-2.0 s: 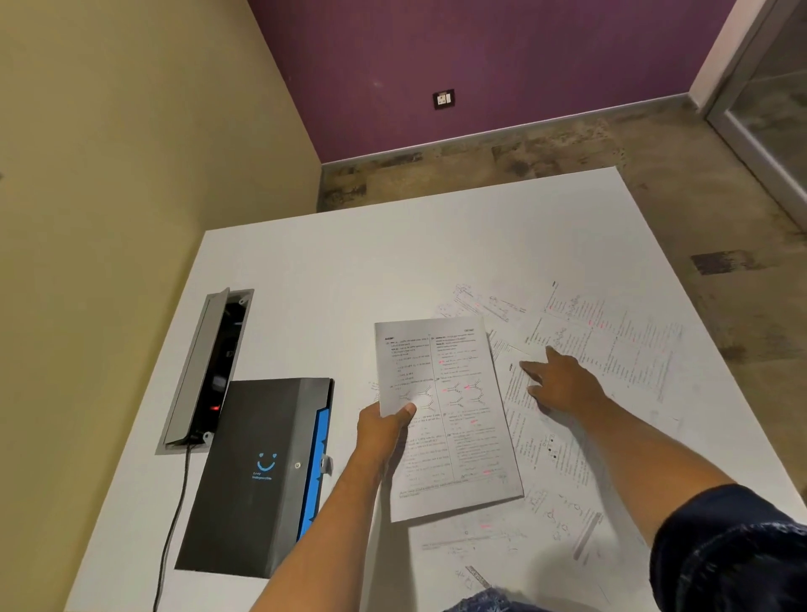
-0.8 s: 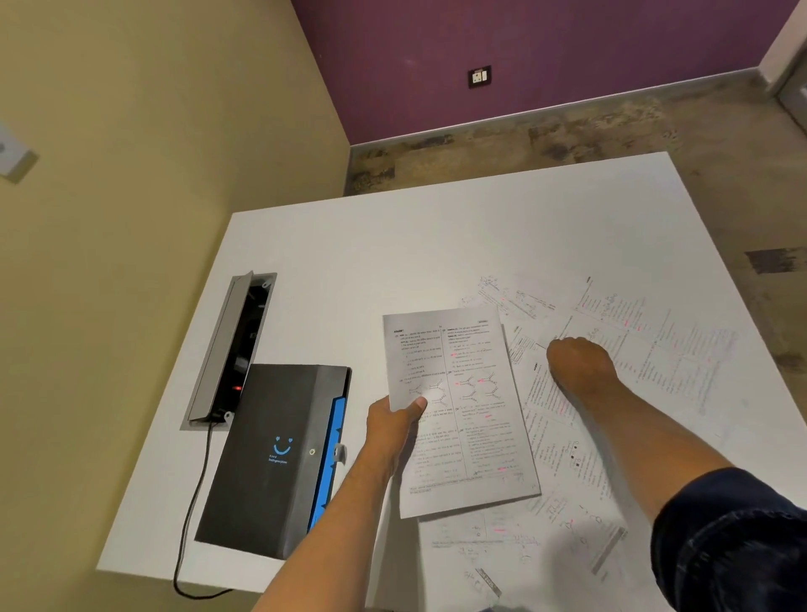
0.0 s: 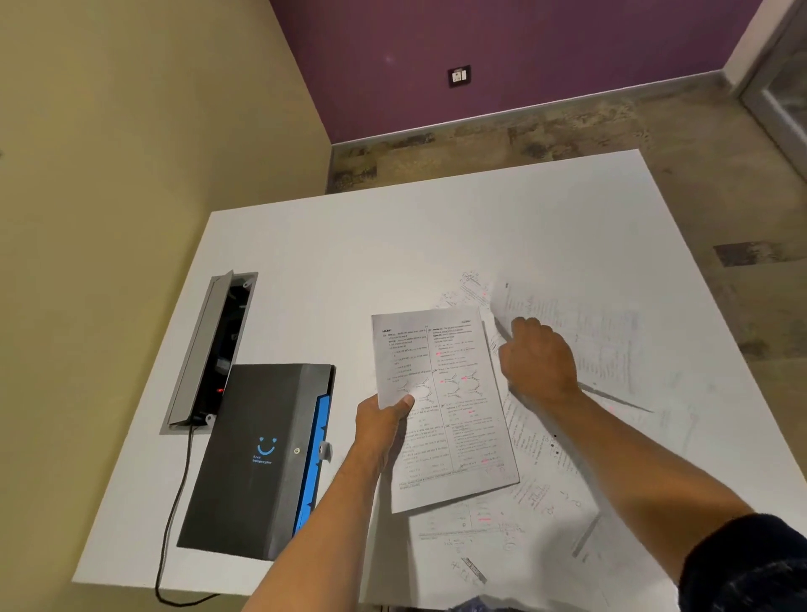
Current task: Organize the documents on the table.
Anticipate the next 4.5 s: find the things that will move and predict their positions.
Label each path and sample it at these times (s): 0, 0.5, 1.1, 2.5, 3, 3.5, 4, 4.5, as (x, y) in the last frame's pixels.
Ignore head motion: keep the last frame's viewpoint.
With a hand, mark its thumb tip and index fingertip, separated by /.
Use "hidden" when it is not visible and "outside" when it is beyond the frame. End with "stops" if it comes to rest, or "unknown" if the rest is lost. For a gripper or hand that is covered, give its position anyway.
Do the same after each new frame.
stack of printed papers: (443, 406) (409, 452) (479, 441) (554, 393) (552, 405) (557, 404) (552, 420) (547, 412)
printed question sheet: (570, 347) (464, 430) (485, 434) (554, 393) (552, 405) (557, 404) (552, 420) (547, 413)
printed sheet with pencil notes: hidden hidden hidden (455, 447) (453, 442) (449, 433) (405, 408) (433, 383)
left hand: (412, 399)/(403, 391) (416, 403)/(425, 409) (402, 372)/(430, 379) (437, 462)/(389, 457) (458, 477)/(408, 455) (447, 468)/(396, 433) (373, 407)/(374, 397) (416, 397)/(417, 388)
right hand: (529, 351)/(526, 353) (431, 350)/(433, 347) (511, 389)/(515, 369) (581, 403)/(587, 388) (578, 413)/(582, 396) (584, 413)/(588, 396) (586, 412)/(587, 397) (553, 407)/(558, 384)

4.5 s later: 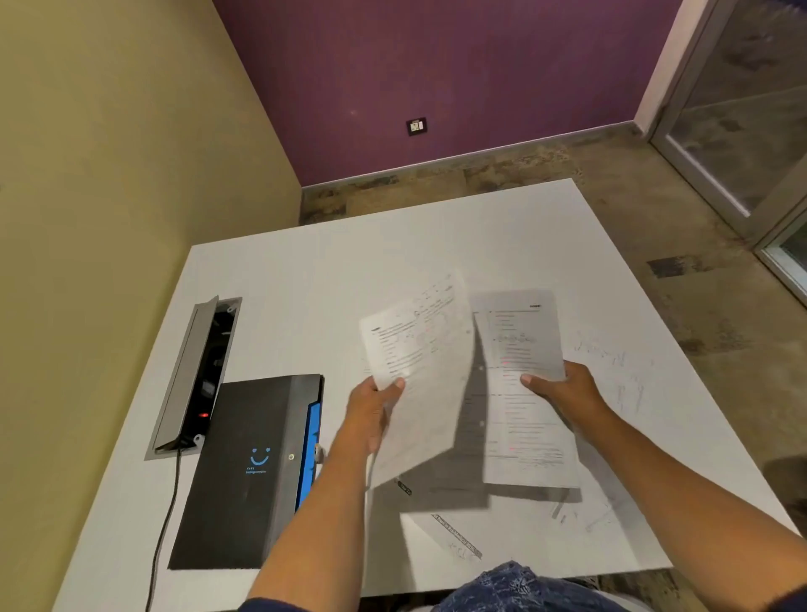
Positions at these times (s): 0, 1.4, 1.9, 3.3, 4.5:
stack of printed papers: (520, 389) (520, 392) (514, 385) (475, 374) (462, 398)
printed question sheet: (520, 389) (566, 327) (560, 322) hidden hidden
printed sheet with pencil notes: (419, 372) (506, 392) (503, 386) hidden hidden
printed sheet with red marks: hidden (392, 407) (389, 381) (476, 378) (462, 399)
left hand: (405, 386)/(405, 380) (405, 444)/(370, 442) (383, 415)/(375, 403) (435, 367)/(439, 360) (442, 416)/(432, 393)
right hand: (523, 383)/(526, 364) (530, 397)/(538, 381) (525, 389)/(531, 370) (510, 359)/(505, 354) (491, 402)/(493, 378)

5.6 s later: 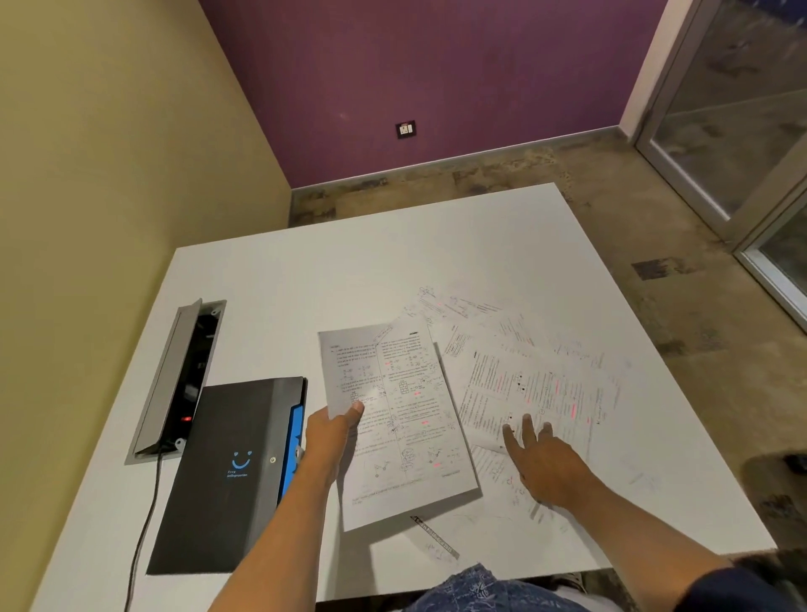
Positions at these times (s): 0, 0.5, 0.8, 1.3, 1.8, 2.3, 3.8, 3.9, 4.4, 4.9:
stack of printed papers: (395, 419) (405, 422) (394, 468) (449, 420) (428, 405) (405, 406) (390, 415) (384, 423) (440, 408) (449, 373)
printed sheet with black dots: (530, 401) (492, 396) (429, 411) (452, 415) (429, 405) (405, 406) (389, 415) (388, 418) hidden hidden
printed sheet with gray stripe: (498, 473) (498, 473) (498, 473) (498, 473) (498, 473) (511, 441) (500, 340) (470, 363) (440, 407) (451, 377)
left hand: (360, 405)/(353, 403) (372, 407)/(364, 401) (387, 412)/(395, 405) (405, 385)/(404, 403) (411, 422)/(398, 392) (382, 404)/(371, 396) (370, 411)/(361, 403) (380, 409)/(375, 398) (368, 373)/(403, 401) (416, 392)/(416, 372)
right hand: (560, 504)/(542, 453) (489, 388)/(481, 356) (388, 426)/(400, 391) (470, 378)/(463, 366) (454, 420)/(460, 384) (513, 441)/(538, 393) (534, 353)/(535, 341) (507, 366)/(511, 354) (463, 397)/(464, 366) (481, 388)/(483, 357)

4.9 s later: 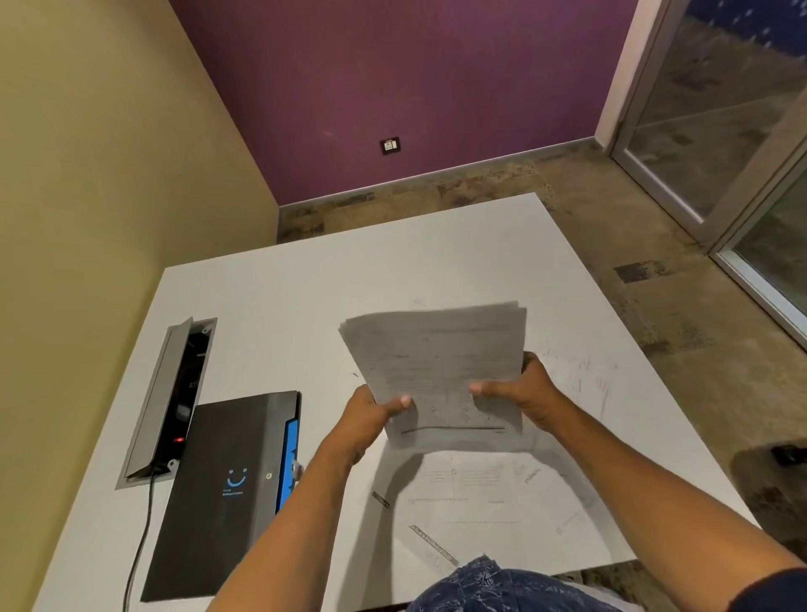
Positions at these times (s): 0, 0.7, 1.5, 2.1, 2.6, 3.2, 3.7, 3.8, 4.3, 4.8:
stack of printed papers: (441, 379) (511, 360) (506, 375) (509, 373) (524, 372) (487, 403) (472, 400) (465, 400) (461, 397) (454, 391)
printed sheet with gray stripe: (441, 379) (510, 360) (506, 369) (509, 368) (522, 366) (506, 334) (503, 330) (504, 330) hidden hidden
printed sheets with eye illustration: hidden (446, 482) (429, 449) (417, 416) (374, 402) (424, 348) (424, 370) (433, 372) (455, 380) (451, 381)
left hand: (410, 399)/(409, 380) (423, 496)/(375, 478) (392, 447)/(371, 447) (363, 400)/(367, 414) (301, 360)/(289, 365) (384, 400)/(368, 403) (376, 382)/(368, 397) (379, 384)/(374, 398) (401, 380)/(406, 374) (392, 370)/(391, 363)
right hand: (473, 391)/(474, 361) (530, 365)/(537, 357) (529, 373)/(536, 362) (533, 371)/(538, 361) (533, 371)/(542, 356) (487, 373)/(488, 345) (480, 370)/(481, 346) (482, 371)/(480, 348) (486, 326)/(473, 323) (497, 349)/(487, 351)

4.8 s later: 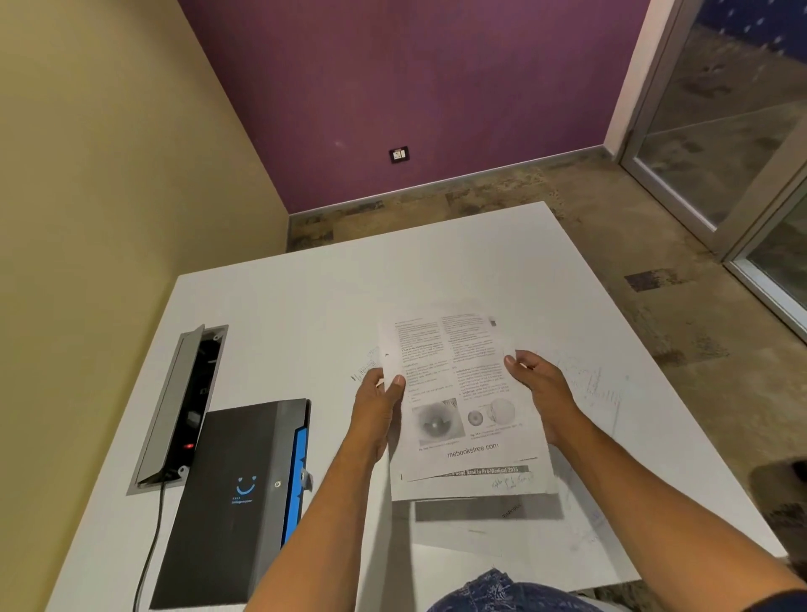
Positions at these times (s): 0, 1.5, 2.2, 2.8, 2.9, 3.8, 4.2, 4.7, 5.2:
stack of printed papers: (464, 401) (470, 398) (473, 393) (522, 387) (522, 388) (531, 402) (500, 396) (449, 404) (440, 410)
printed sheets with eye illustration: (462, 391) (470, 398) (473, 393) (522, 387) (522, 388) (531, 402) (500, 384) hidden hidden
printed sheet with circuit diagrams: (467, 524) (467, 524) (467, 524) (443, 477) (440, 471) (327, 481) (423, 404) (430, 397) (452, 405)
left hand: (402, 379)/(401, 372) (431, 407)/(435, 387) (405, 446)/(387, 437) (432, 494)/(407, 491) (426, 477)/(410, 484) (291, 510)/(309, 489) (388, 449)/(393, 434) (407, 407)/(407, 389) (423, 441)/(409, 401)
right hand: (508, 359)/(498, 362) (490, 390)/(489, 368) (498, 404)/(506, 398) (544, 406)/(552, 396) (543, 403)/(551, 395) (552, 392)/(557, 390) (492, 388)/(494, 371) (481, 383)/(473, 363) (469, 430)/(471, 393)

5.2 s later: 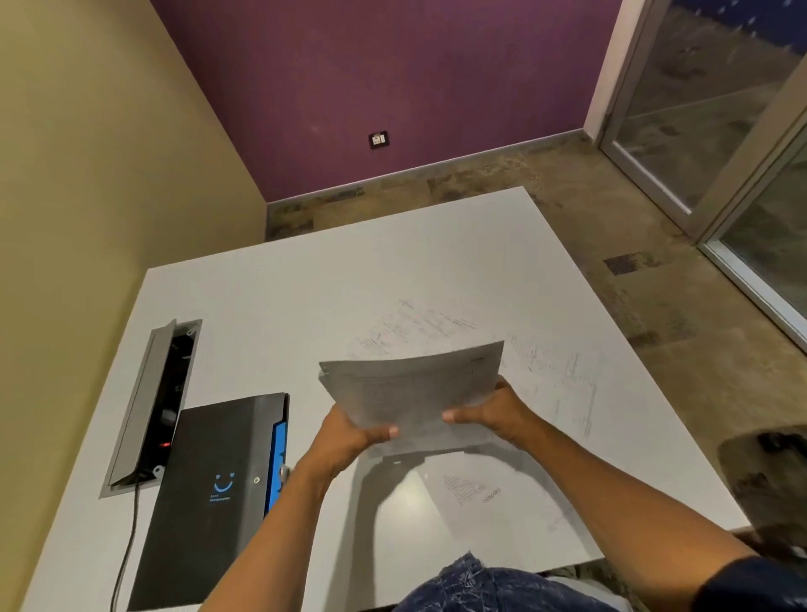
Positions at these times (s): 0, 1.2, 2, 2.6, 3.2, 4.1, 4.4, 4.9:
stack of printed papers: (416, 400) (391, 433) (402, 424) (416, 399) (414, 411) (395, 434) (394, 432) (389, 430)
printed sheet with circuit diagrams: (416, 400) (386, 393) hidden hidden hidden hidden hidden hidden
printed sheet with tables: hidden (482, 404) (406, 395) (419, 395) (417, 411) (396, 437) (394, 435) (388, 432)
printed text sheet: hidden hidden hidden hidden hidden (476, 383) (477, 383) (464, 336)
left hand: (399, 432)/(386, 392) (365, 433)/(361, 415) (366, 408)/(372, 403) (348, 374)/(381, 383) (391, 443)/(379, 412) (357, 440)/(355, 428) (356, 436)/(355, 425) (354, 434)/(355, 422)
right hand: (445, 419)/(447, 382) (515, 407)/(520, 386) (457, 399)/(464, 389) (443, 396)/(444, 361) (445, 429)/(450, 396) (497, 413)/(540, 397) (499, 411)/(541, 399) (518, 360)/(518, 362)

